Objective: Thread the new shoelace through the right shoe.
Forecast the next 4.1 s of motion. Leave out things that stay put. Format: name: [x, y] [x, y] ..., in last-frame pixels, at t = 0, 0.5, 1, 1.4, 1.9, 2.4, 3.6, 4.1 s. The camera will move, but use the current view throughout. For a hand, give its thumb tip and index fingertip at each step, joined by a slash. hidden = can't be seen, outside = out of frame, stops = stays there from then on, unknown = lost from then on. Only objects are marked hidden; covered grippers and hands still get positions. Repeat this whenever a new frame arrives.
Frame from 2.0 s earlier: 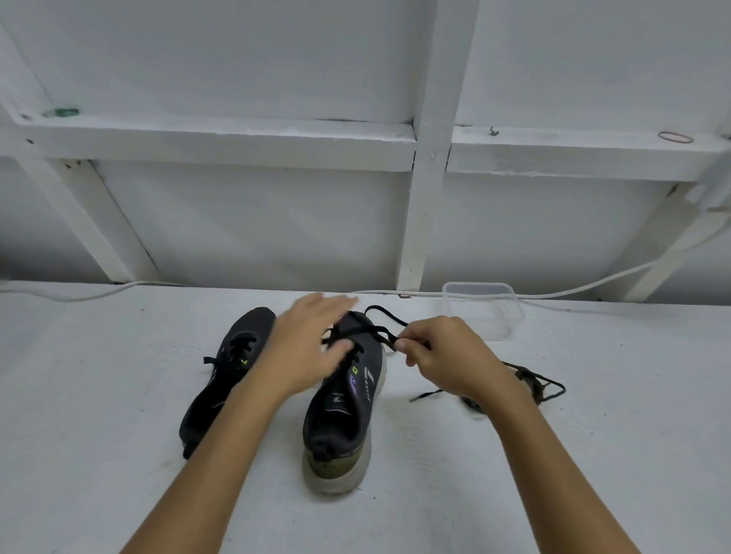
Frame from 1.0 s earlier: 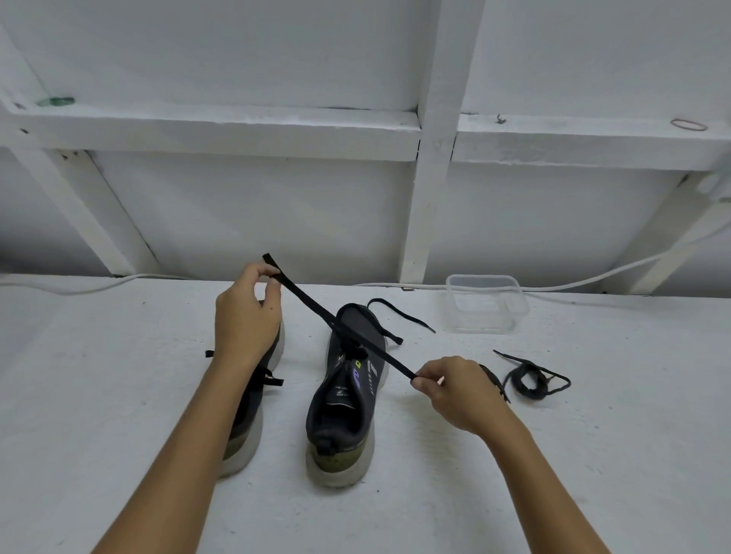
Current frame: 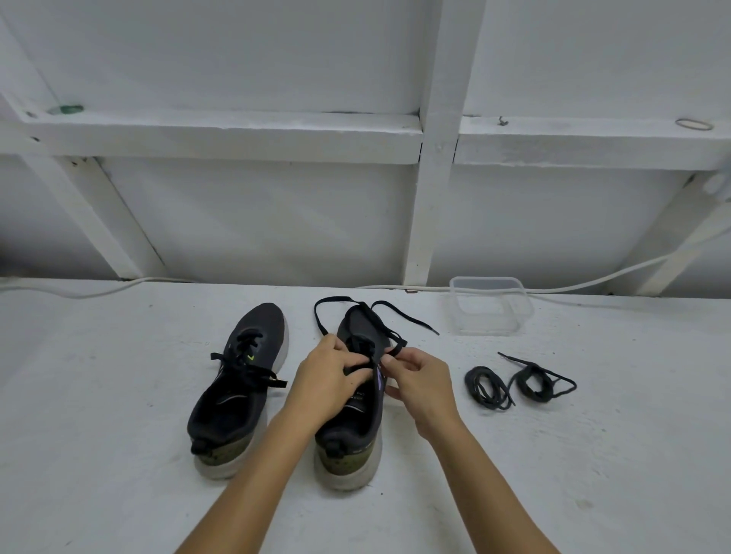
black sneaker with grey sole: [355, 401] [366, 400] [380, 401] [380, 400] [378, 397] [374, 402] [374, 401] [362, 395]
left hand: [372, 365]/[372, 356] [381, 363]/[378, 355] [389, 363]/[384, 354] [384, 360]/[384, 359] [376, 359]/[380, 368] [353, 350]/[359, 361] [352, 352]/[359, 361] [295, 311]/[305, 322]
right hand: [385, 359]/[379, 356] [391, 359]/[387, 354] [395, 360]/[391, 357] [397, 361]/[385, 357] [405, 378]/[386, 382] [392, 343]/[385, 369] [392, 351]/[402, 352] [359, 384]/[377, 382]

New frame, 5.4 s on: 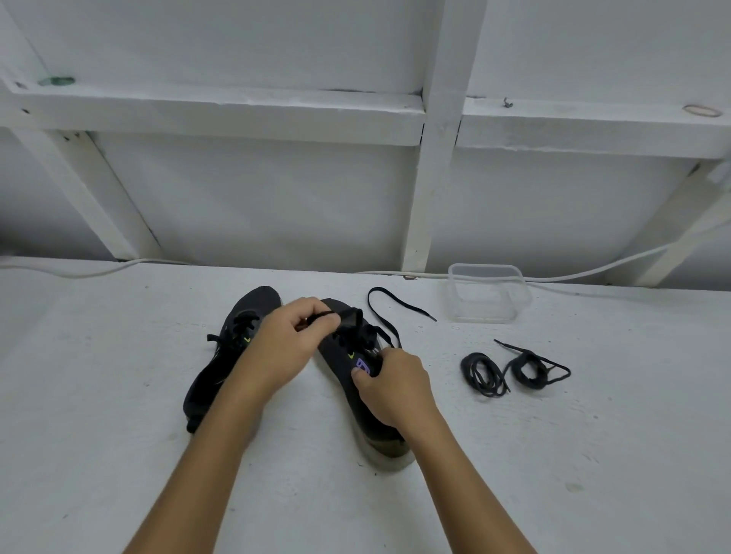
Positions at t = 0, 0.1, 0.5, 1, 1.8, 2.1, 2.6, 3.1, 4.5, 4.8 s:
flat black shoelace: [354, 327] [355, 331] [358, 336] [351, 322] [383, 333] [391, 335] [388, 340] [376, 290] [358, 328] [369, 321]
left hand: [338, 318]/[333, 332] [346, 332]/[333, 339] [344, 320]/[322, 337] [307, 260]/[293, 279] [314, 302]/[298, 297] [373, 331]/[375, 328] [360, 306]/[365, 318] [385, 240]/[397, 243] [337, 269]/[342, 292] [321, 282]/[326, 304]
right hand: [356, 365]/[372, 371] [356, 364]/[372, 370] [355, 364]/[366, 355] [356, 358]/[369, 365] [444, 295]/[434, 298] [446, 301]/[441, 285] [434, 302]/[430, 294] [358, 295]/[349, 300] [349, 292]/[338, 270] [407, 276]/[399, 280]

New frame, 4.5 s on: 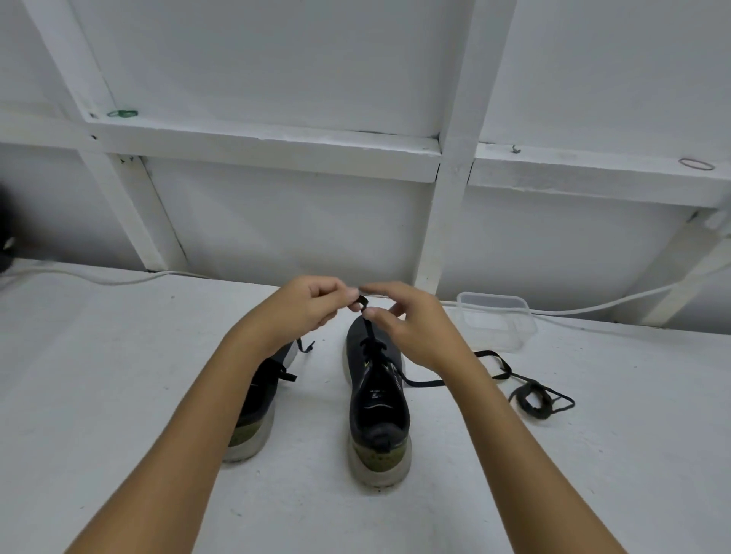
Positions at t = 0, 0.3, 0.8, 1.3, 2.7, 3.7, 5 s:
flat black shoelace: [372, 343] [382, 338] [382, 349] [383, 347] [386, 347] [382, 348] [391, 350]
left hand: [357, 287]/[359, 309] [340, 299]/[344, 320] [357, 327]/[356, 337] [332, 365]/[335, 371] [355, 366]/[359, 361] [365, 389]/[369, 340] [397, 387]/[379, 382]
right hand: [365, 310]/[356, 289] [418, 300]/[411, 303] [396, 322]/[394, 335] [435, 323]/[435, 323] [373, 377]/[362, 375] [378, 368]/[373, 376] [404, 326]/[400, 336]

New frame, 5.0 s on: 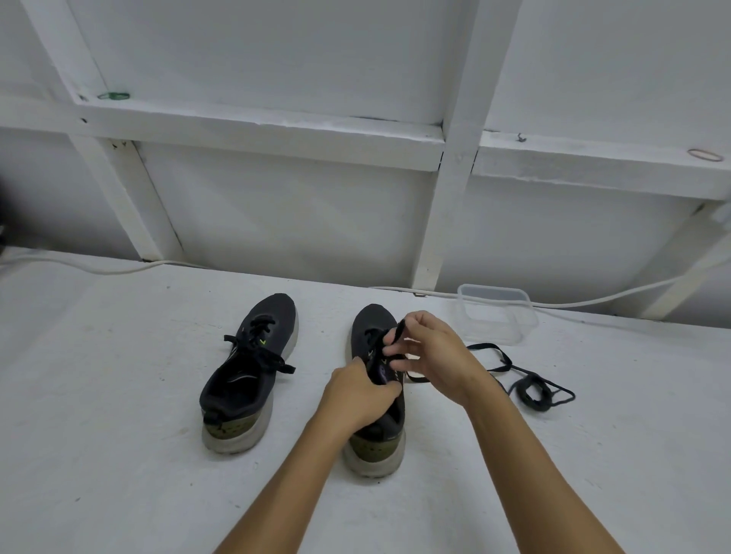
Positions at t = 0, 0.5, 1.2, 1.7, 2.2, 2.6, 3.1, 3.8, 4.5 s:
flat black shoelace: [392, 343] [388, 343] [394, 339] [405, 362] [397, 355] [402, 358] [377, 340] [375, 347] [379, 346]
left hand: [398, 379]/[379, 374] [393, 382]/[378, 376] [391, 381]/[374, 369] [392, 381]/[371, 372] [391, 384]/[375, 379] [390, 350]/[384, 355] [310, 317]/[304, 312] [331, 382]/[325, 369] [344, 322]/[348, 319]
right hand: [405, 318]/[400, 329] [394, 345]/[399, 358] [413, 318]/[414, 337] [409, 329]/[425, 342] [403, 342]/[403, 353] [393, 329]/[396, 338] [397, 364]/[390, 356] [404, 381]/[405, 382] [422, 373]/[423, 378]

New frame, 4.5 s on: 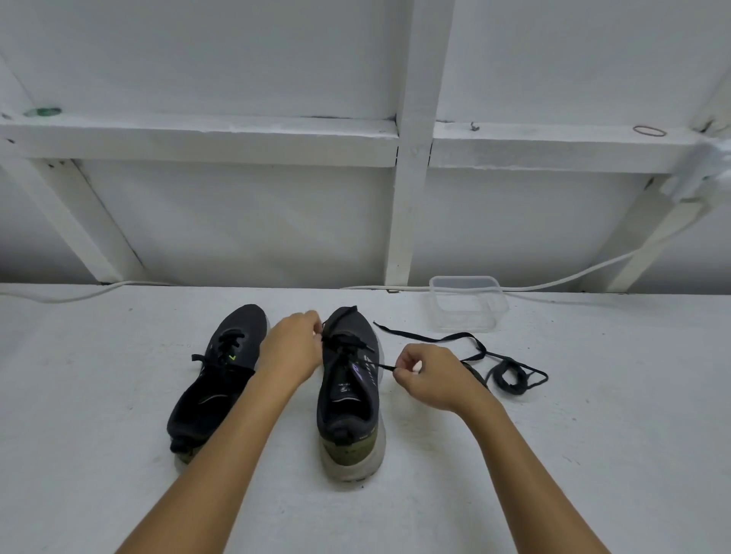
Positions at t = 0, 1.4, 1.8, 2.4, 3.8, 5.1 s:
flat black shoelace: [353, 348] [378, 324] [382, 328] [377, 321] [357, 345] [359, 346]
left hand: [315, 328]/[320, 325] [354, 315]/[350, 325] [377, 324]/[381, 316] [370, 318]/[376, 318] [360, 370]/[358, 366] [358, 366]/[363, 367]
right hand: [398, 371]/[399, 377] [405, 327]/[403, 332] [386, 320]/[383, 323] [393, 316]/[387, 325] [368, 362]/[368, 359] [371, 361]/[369, 361]

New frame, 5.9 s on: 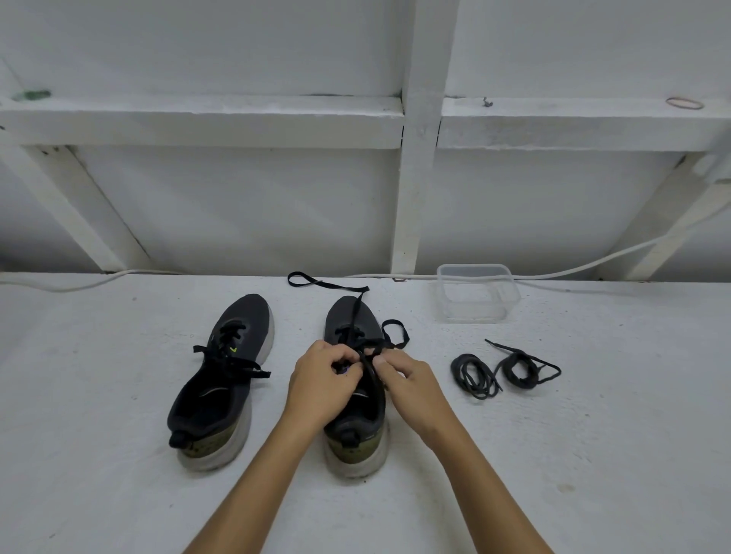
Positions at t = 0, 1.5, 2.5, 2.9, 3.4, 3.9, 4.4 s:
flat black shoelace: [359, 340] [370, 335] [356, 338] [342, 342] [346, 341] [359, 319] [390, 336]
left hand: [359, 363]/[364, 361] [357, 315]/[359, 328] [354, 356]/[346, 354] [318, 291]/[314, 313] [353, 315]/[344, 336] [345, 277]/[350, 286] [371, 328]/[364, 332]
right hand: [374, 360]/[363, 376] [343, 373]/[360, 371] [353, 369]/[358, 378] [354, 370]/[360, 373] [354, 369]/[364, 380] [373, 320]/[363, 336] [433, 294]/[423, 293]

